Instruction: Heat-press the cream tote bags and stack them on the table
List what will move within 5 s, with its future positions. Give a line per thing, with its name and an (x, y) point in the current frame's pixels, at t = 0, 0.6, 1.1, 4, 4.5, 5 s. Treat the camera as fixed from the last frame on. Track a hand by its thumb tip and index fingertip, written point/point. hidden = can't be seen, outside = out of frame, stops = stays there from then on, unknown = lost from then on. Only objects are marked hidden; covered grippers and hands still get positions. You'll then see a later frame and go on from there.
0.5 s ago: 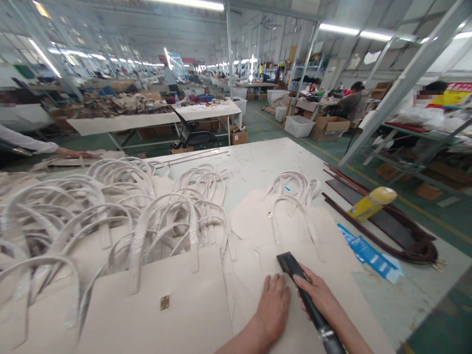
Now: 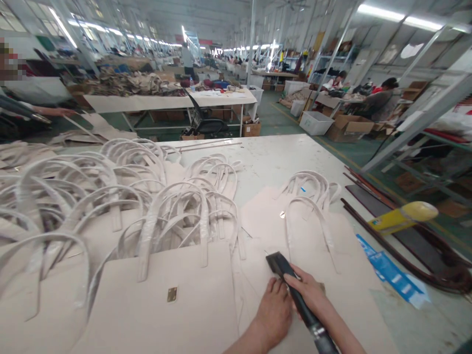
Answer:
black handheld nozzle tool on a hose: (290, 281) (297, 275) (330, 283) outside outside outside
cream tote bag panel with handle and clasp: (313, 295) (316, 299) (316, 298) outside outside outside
left hand: (290, 312)/(292, 292) (290, 306)/(293, 290) (288, 286)/(291, 286) outside unknown
right hand: (282, 275)/(279, 263) (286, 270)/(283, 257) (324, 273)/(322, 263) outside outside outside

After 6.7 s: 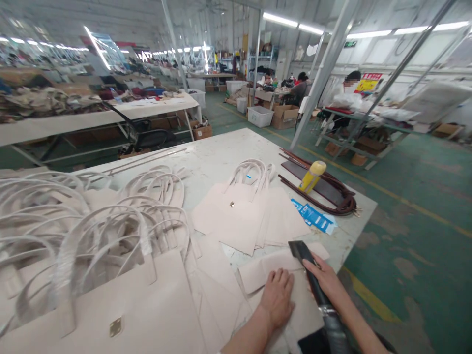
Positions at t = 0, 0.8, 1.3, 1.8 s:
black handheld nozzle tool on a hose: (310, 268) (348, 289) outside (335, 335)
cream tote bag panel with handle and clasp: (291, 288) (294, 298) (275, 266) (274, 275)
left hand: (294, 307)/(291, 277) (256, 267)/(260, 259) (239, 259)/(239, 250) (238, 265)/(239, 254)
right hand: (298, 261)/(299, 253) (338, 282)/(341, 269) outside (337, 350)/(327, 315)

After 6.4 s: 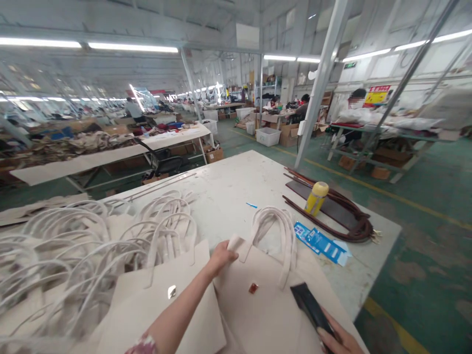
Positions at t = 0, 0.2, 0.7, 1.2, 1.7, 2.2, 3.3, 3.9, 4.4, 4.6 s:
black handheld nozzle tool on a hose: (316, 314) (326, 294) (299, 315) (260, 305) (237, 315) (258, 314) (305, 265) (267, 310) (267, 328) (261, 320)
cream tote bag panel with handle and clasp: (254, 308) (277, 314) (286, 324) (275, 315) (263, 316) hidden (282, 320) (284, 315) (287, 325) (287, 325)
stack of cream tote bag panels: (284, 308) (293, 312) (296, 322) (285, 312) (272, 311) hidden (292, 317) (293, 312) (296, 322) (296, 322)
left hand: (230, 260)/(231, 253) (235, 286)/(232, 280) (234, 319)/(233, 300) (228, 321)/(227, 301) (223, 317)/(225, 295) unknown
right hand: (318, 324)/(311, 305) (321, 302)/(325, 286) (293, 335)/(297, 305) (247, 305)/(249, 286) (228, 325)/(233, 298) (246, 321)/(254, 298) (292, 257)/(296, 258) (258, 319)/(259, 294) (261, 342)/(262, 310) (253, 340)/(255, 310)

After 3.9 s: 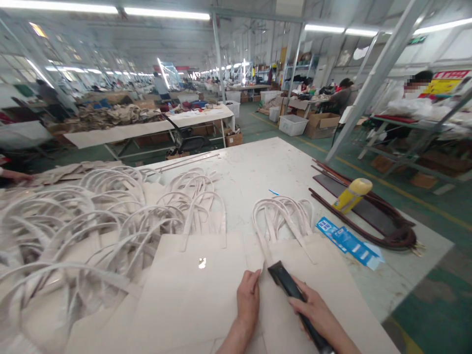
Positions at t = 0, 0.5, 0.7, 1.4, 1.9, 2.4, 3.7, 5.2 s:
black handheld nozzle tool on a hose: (293, 292) (293, 307) (286, 299) (297, 295) (324, 320) outside outside outside
cream tote bag panel with handle and clasp: (310, 300) (310, 309) (310, 309) (315, 309) (300, 303) (313, 307) (303, 278) (307, 282)
stack of cream tote bag panels: (321, 300) (322, 309) (322, 309) (329, 311) (322, 308) (327, 313) (324, 304) (327, 303)
left hand: (251, 283)/(258, 275) (256, 293)/(263, 288) (254, 294)/(262, 291) (253, 285)/(258, 284) (247, 259)/(243, 254) outside/(320, 327) (292, 301)/(300, 274) (273, 330)/(278, 337)
right hand: (285, 297)/(284, 276) (288, 318)/(287, 291) (279, 315)/(279, 289) (288, 300)/(288, 277) (317, 334)/(317, 302) outside outside outside/(326, 353)

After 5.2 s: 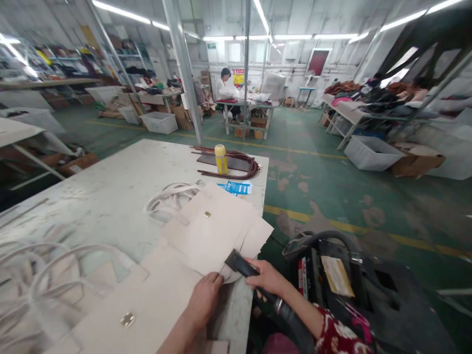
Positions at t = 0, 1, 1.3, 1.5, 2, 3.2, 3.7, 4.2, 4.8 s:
black handheld nozzle tool on a hose: (251, 274) (237, 304) (224, 295) (230, 317) (234, 310) (235, 291) (260, 278) (247, 276) (204, 290)
cream tote bag panel with handle and clasp: (212, 229) (212, 229) (212, 229) (212, 229) (212, 229) (212, 229) (219, 240) (238, 274) (227, 272)
left hand: (208, 291)/(215, 290) (190, 301)/(200, 281) (185, 300)/(195, 281) (185, 300)/(194, 283) (181, 299)/(190, 277) (192, 279)/(199, 266) (221, 275)/(217, 257) (237, 324)/(235, 310) (239, 322)/(228, 293)
right hand: (243, 286)/(236, 262) (237, 323)/(225, 295) (220, 315)/(213, 288) (229, 337)/(217, 307) (230, 339)/(225, 302) (235, 312)/(226, 283) (259, 295)/(253, 272) (250, 295)/(243, 274) (192, 298)/(185, 296)

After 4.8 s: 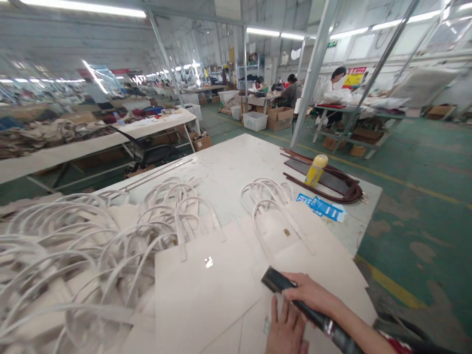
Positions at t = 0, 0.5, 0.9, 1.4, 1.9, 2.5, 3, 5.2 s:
black handheld nozzle tool on a hose: (291, 293) (291, 280) (336, 266) (385, 293) (331, 299) (301, 284) (275, 324) hidden
cream tote bag panel with handle and clasp: (306, 290) (307, 286) (313, 292) (294, 303) (293, 316) (286, 332) (286, 326) (191, 302)
left hand: (307, 352)/(301, 312) (276, 300)/(279, 283) (271, 263)/(266, 254) (277, 304)/(280, 301) (280, 333)/(278, 320) outside/(257, 339) outside/(238, 328) (258, 279)/(263, 265)
right hand: (280, 291)/(269, 282) (285, 287)/(279, 265) (325, 260)/(324, 251) (376, 298)/(377, 285) (330, 313)/(320, 284) (289, 285)/(286, 263) (271, 344)/(262, 305) unknown

